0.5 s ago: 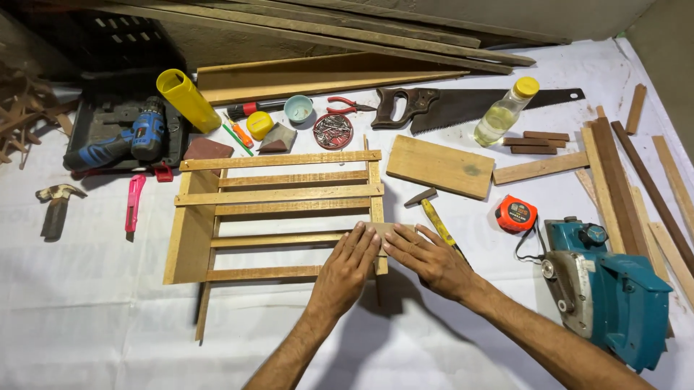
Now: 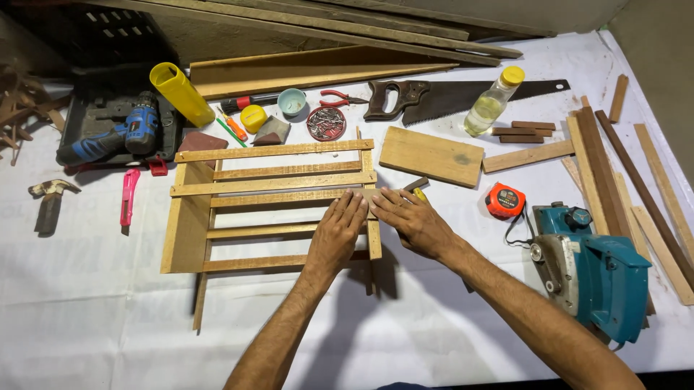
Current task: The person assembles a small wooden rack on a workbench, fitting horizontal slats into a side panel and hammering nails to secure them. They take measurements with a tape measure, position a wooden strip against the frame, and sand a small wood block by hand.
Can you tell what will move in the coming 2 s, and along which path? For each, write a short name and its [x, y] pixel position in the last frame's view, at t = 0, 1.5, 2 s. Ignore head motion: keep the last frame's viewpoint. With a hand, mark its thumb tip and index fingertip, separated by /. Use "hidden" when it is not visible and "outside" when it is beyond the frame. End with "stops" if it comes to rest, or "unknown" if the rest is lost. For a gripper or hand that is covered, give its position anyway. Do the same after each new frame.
small tan sanding block: [370, 203] [368, 201] [376, 241]
left hand: [351, 218]/[363, 201] [343, 226]/[361, 204] [354, 259]/[369, 244]
right hand: [405, 223]/[373, 206] [405, 217]/[374, 206] [416, 257]/[382, 244]

